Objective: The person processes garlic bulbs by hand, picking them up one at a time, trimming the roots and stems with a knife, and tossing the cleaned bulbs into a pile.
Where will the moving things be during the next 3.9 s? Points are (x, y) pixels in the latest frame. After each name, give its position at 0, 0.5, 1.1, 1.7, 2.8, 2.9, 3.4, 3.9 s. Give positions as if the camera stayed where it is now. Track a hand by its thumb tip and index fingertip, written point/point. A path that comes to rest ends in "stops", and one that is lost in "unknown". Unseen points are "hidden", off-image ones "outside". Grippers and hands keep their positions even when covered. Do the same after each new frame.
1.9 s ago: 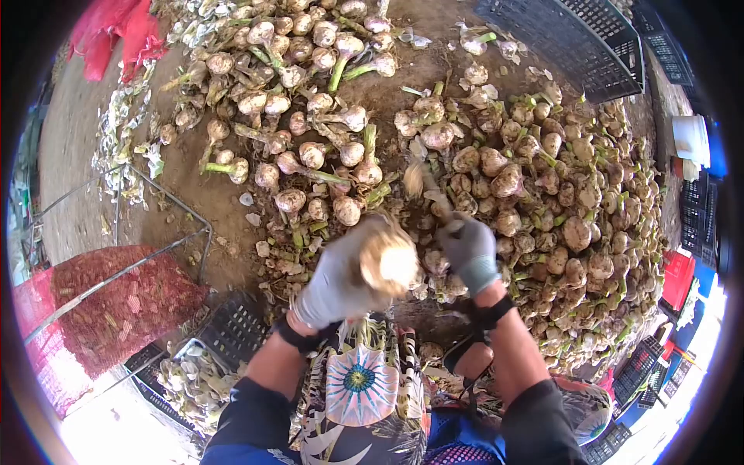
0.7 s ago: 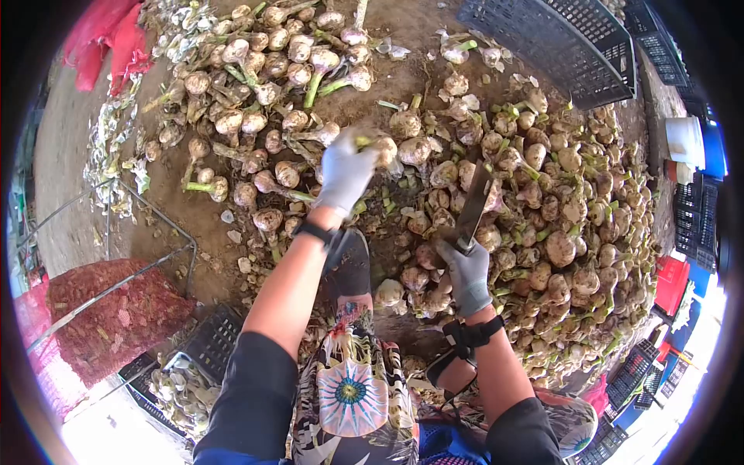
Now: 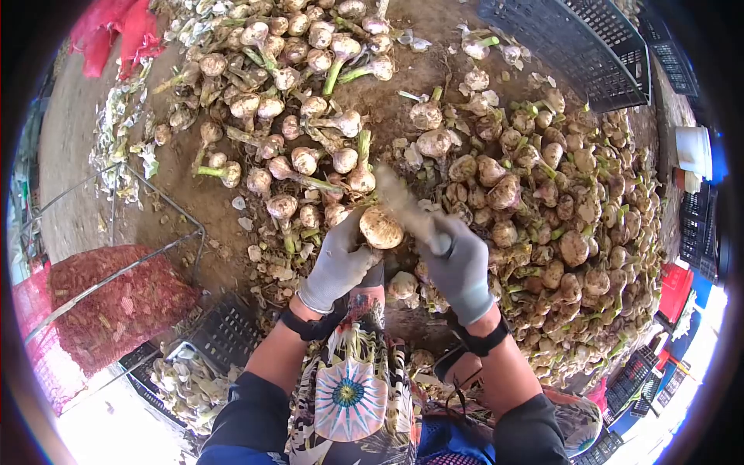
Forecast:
steel cleaver knife: (407, 209) (400, 211) (371, 265) (359, 209) (484, 166) (478, 172) (358, 265) (402, 218)
garlic bulb: (381, 227) (373, 266) (370, 241) (363, 247) hidden hidden hidden hidden
garlic bulb: (425, 115) (425, 115) (425, 115) (425, 115) (416, 212) (408, 220) (373, 232) (372, 247)
left hand: (378, 248)/(377, 211) (384, 279)/(389, 250) (368, 278)/(370, 233) (353, 236)/(361, 221) (430, 243)/(413, 194) (408, 246)/(406, 201) (376, 273)/(372, 212) (373, 275)/(370, 218)
right hand: (428, 240)/(428, 215) (430, 251)/(427, 238) (410, 267)/(411, 248) (383, 239)/(387, 222) (440, 206)/(429, 192) (436, 218)/(427, 207) (416, 271)/(406, 248) (429, 248)/(431, 229)

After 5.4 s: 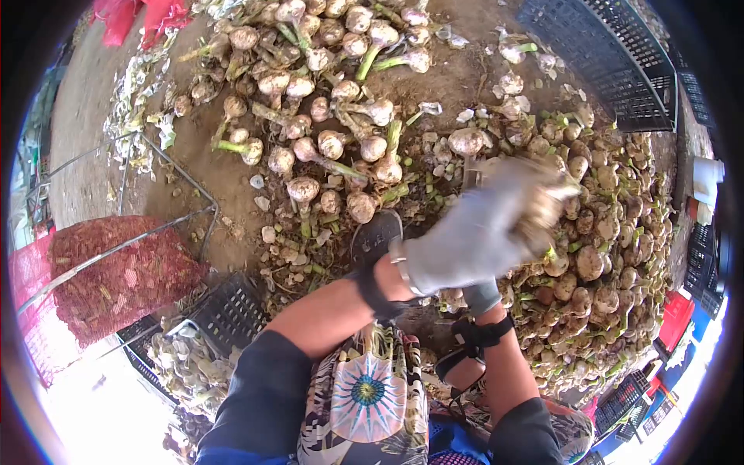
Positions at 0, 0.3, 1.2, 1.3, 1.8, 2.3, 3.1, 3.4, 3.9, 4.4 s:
steel cleaver knife: (470, 174) (544, 194) (365, 258) (351, 267) (351, 268) (451, 197) (472, 207) (546, 241) (397, 187) (333, 265)
garlic bulb: (302, 189) (302, 189) (373, 226) (370, 230) (367, 237) (381, 250) (504, 308) hidden hidden hidden
small garlic bulb: (330, 201) (330, 201) (330, 201) (330, 201) (330, 201) (330, 201) (330, 201) (332, 201) (346, 236) (344, 238)
left hand: (543, 237)/(556, 189) (359, 193)/(341, 162) (375, 256)/(372, 212) (378, 258)/(366, 204) (359, 268)/(347, 217) (378, 260)/(386, 230) (497, 317)/(522, 270) (338, 223)/(320, 190) (363, 257)/(357, 224) (358, 269)/(344, 231)
right hand: (461, 250)/(459, 244) (502, 226)/(501, 214) (414, 260)/(411, 242) (406, 265)/(406, 249) (406, 272)/(404, 255) (414, 252)/(413, 234) (460, 275)/(456, 264) (502, 270)/(501, 261) (365, 247)/(366, 227) (381, 271)/(384, 252)

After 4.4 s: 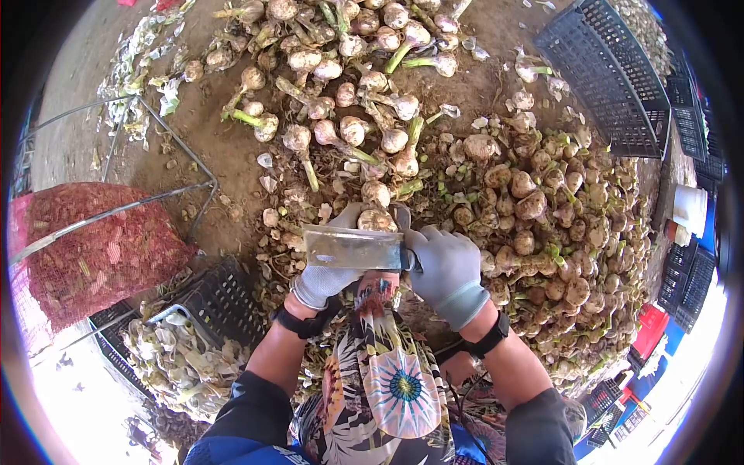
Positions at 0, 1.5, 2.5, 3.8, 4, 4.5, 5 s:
steel cleaver knife: (357, 250) (477, 212) (393, 267) (494, 206) (527, 202) (490, 171) (386, 246)
garlic bulb: (375, 193) (395, 219) (399, 234) (551, 231) stops
garlic bulb with thick stem: (405, 164) (405, 164) (405, 164) (405, 164) (399, 163) (416, 214) (398, 217)
left hand: (386, 255)/(376, 215) (401, 236)/(390, 196) (404, 276)/(406, 228) (462, 187)/(481, 160) (385, 175)/(396, 154) (433, 241)/(420, 191) (401, 255)/(386, 197)
right hand: (406, 259)/(410, 240) (435, 250)/(436, 235) (437, 272)/(431, 253) (474, 243)/(472, 236) (489, 236)/(490, 226) (439, 212)/(433, 197) (437, 255)/(432, 238)

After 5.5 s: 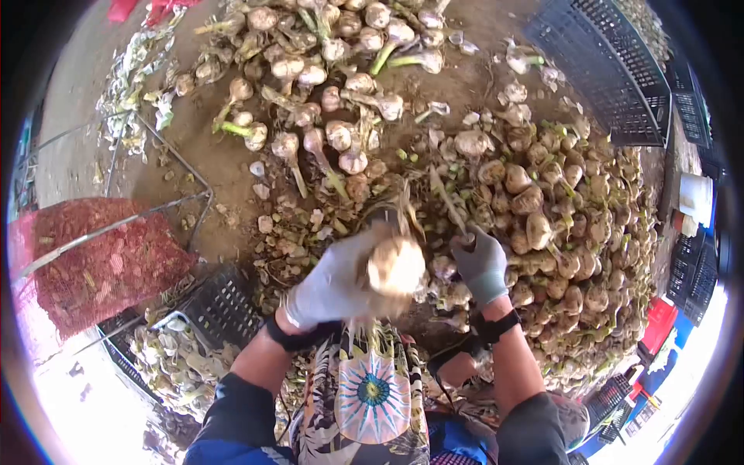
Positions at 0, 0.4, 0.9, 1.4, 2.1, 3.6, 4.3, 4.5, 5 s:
steel cleaver knife: (449, 203) (412, 195) (482, 203) (407, 194) (380, 242) (462, 182) (369, 240) (369, 240) (443, 196)
garlic bulb with thick stem: (394, 265) (396, 219) hidden hidden hidden hidden hidden hidden hidden
garlic bulb: (352, 160) (352, 160) (355, 162) (386, 210) (388, 219) hidden hidden hidden hidden
garlic bulb: (338, 135) (338, 135) (338, 135) (338, 135) (338, 135) (361, 156) (385, 207) (385, 211) (392, 238)
left hand: (407, 299)/(406, 244) (393, 255)/(409, 250) (343, 177)/(356, 150) (394, 234)/(386, 195) (391, 258)/(377, 209) (363, 168)/(360, 143) (389, 238)/(383, 195) (378, 249)/(369, 193) (400, 268)/(397, 222)
right hand: (452, 244)/(457, 233) (434, 244)/(434, 229) (452, 240)/(452, 232) (418, 230)/(416, 206) (424, 251)/(418, 232) (425, 228)/(426, 215) (422, 247)/(416, 226) (422, 251)/(418, 235) (439, 238)/(442, 225)

